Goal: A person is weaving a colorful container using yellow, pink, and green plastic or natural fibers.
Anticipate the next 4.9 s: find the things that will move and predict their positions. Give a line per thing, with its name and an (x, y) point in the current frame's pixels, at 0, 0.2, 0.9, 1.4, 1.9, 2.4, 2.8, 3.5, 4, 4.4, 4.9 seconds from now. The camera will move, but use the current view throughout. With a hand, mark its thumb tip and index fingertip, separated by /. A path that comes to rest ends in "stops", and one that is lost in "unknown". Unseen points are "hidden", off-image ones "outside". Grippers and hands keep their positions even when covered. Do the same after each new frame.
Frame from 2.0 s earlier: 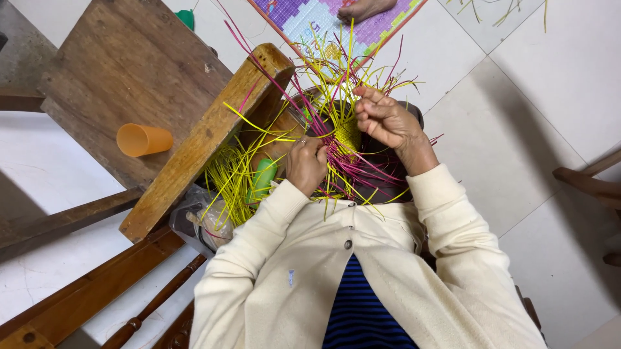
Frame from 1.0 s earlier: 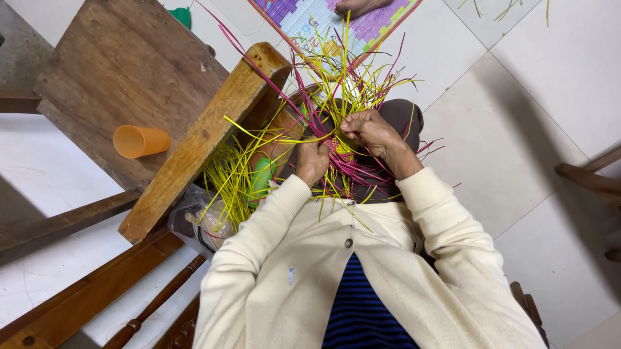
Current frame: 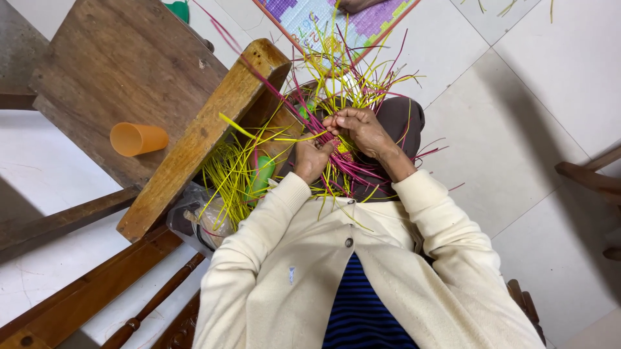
yellow and pink partly woven container: (337, 144) (336, 144) (339, 146) (341, 146) (342, 145) (343, 146) (343, 144) (342, 142) (343, 141) (348, 141) (351, 142)
right hand: (336, 119)/(333, 122) (337, 119)/(334, 120) (336, 124)/(333, 122) (337, 124)/(331, 118) (337, 124)/(336, 116) (341, 122)/(340, 120) (341, 142)/(339, 140) (345, 158)/(342, 158) (339, 147)/(337, 146) (359, 152)/(352, 153) (380, 147)/(374, 141)

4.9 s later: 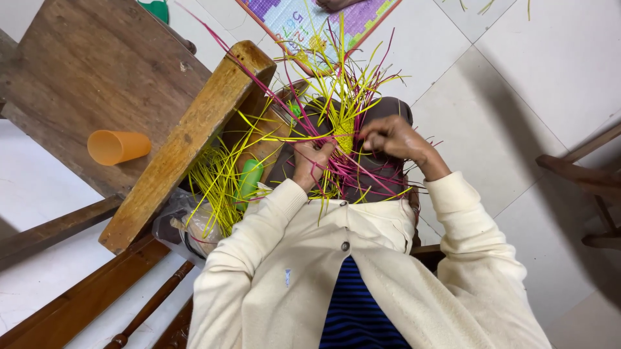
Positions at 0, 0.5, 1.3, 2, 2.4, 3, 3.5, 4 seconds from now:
right hand: (367, 147)/(361, 141) (342, 139)/(348, 137) (343, 146)/(343, 148) (345, 141)/(339, 143) (341, 144)/(337, 145) (343, 141)/(335, 140) stops

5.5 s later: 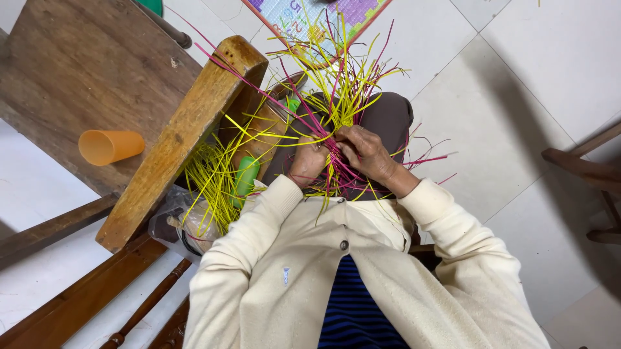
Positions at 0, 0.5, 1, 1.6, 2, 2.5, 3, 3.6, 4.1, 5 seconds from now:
left hand: (324, 147)/(332, 140) (315, 165)/(315, 171) (316, 155)/(314, 155) (323, 141)/(330, 141) (328, 142)/(335, 139) (332, 144)/(328, 126) (331, 147)/(333, 138) (343, 160)/(335, 164) (335, 143)/(336, 148) (327, 135)/(331, 143)
right hand: (338, 142)/(336, 134) (342, 146)/(339, 132) (341, 146)/(335, 135) (341, 147)/(336, 136) (340, 149)/(333, 136) (341, 147)/(337, 137) (337, 149)/(333, 143) (349, 151)/(340, 142) (345, 148)/(336, 145) (339, 151)/(335, 149)

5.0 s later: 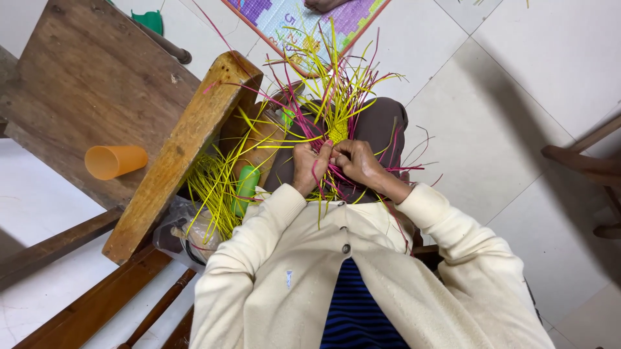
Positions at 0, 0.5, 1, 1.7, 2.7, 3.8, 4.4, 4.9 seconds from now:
yellow and pink partly woven container: (334, 142) (329, 144) (330, 142) (328, 141) (323, 144) (325, 145) stops
left hand: (324, 144)/(329, 152) (328, 151)/(329, 151) (318, 145)/(326, 149) (318, 143)/(323, 150) (306, 154)/(313, 155) (310, 157)/(315, 157) (313, 154)/(318, 155) (312, 151)/(313, 155)
right hand: (336, 159)/(332, 157) (337, 144)/(331, 137) (335, 151)/(334, 148) (334, 145)/(334, 144) (306, 187)/(303, 184) (322, 172)/(321, 174) (327, 152)/(326, 157) (324, 135)/(321, 141)

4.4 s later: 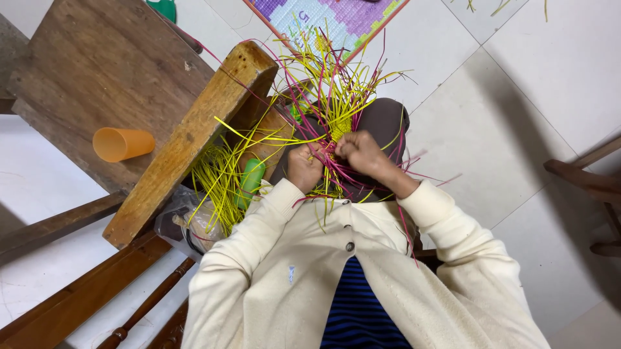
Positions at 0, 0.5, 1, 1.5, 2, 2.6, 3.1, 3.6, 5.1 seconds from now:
right hand: (337, 149)/(336, 154) (338, 131)/(335, 136) (331, 147)/(327, 147) (328, 126)/(324, 126) (329, 146)/(328, 147) (330, 136)/(328, 133) (336, 156)/(339, 156) (329, 129)/(327, 133) (327, 172)/(327, 174)

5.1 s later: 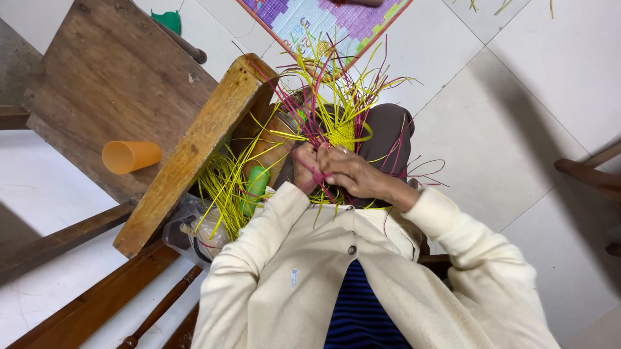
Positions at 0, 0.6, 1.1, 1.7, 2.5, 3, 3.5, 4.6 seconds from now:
yellow and pink partly woven container: (335, 143) (337, 146) (331, 149) (330, 152) (325, 155) (326, 154) (327, 154) (334, 147)
left hand: (323, 149)/(324, 153) (323, 146)/(327, 150) (312, 153)/(318, 158) (316, 156)/(317, 155) (317, 155)/(320, 155) (316, 154)/(317, 164) (313, 153)/(318, 157) (321, 149)/(322, 145)
right hand: (327, 179)/(326, 180) (349, 169)/(350, 151) (369, 182)/(364, 176) (429, 90)/(431, 78) (315, 141)/(315, 142) (314, 138)/(311, 140) (317, 131)/(316, 138) (252, 204)/(243, 209)

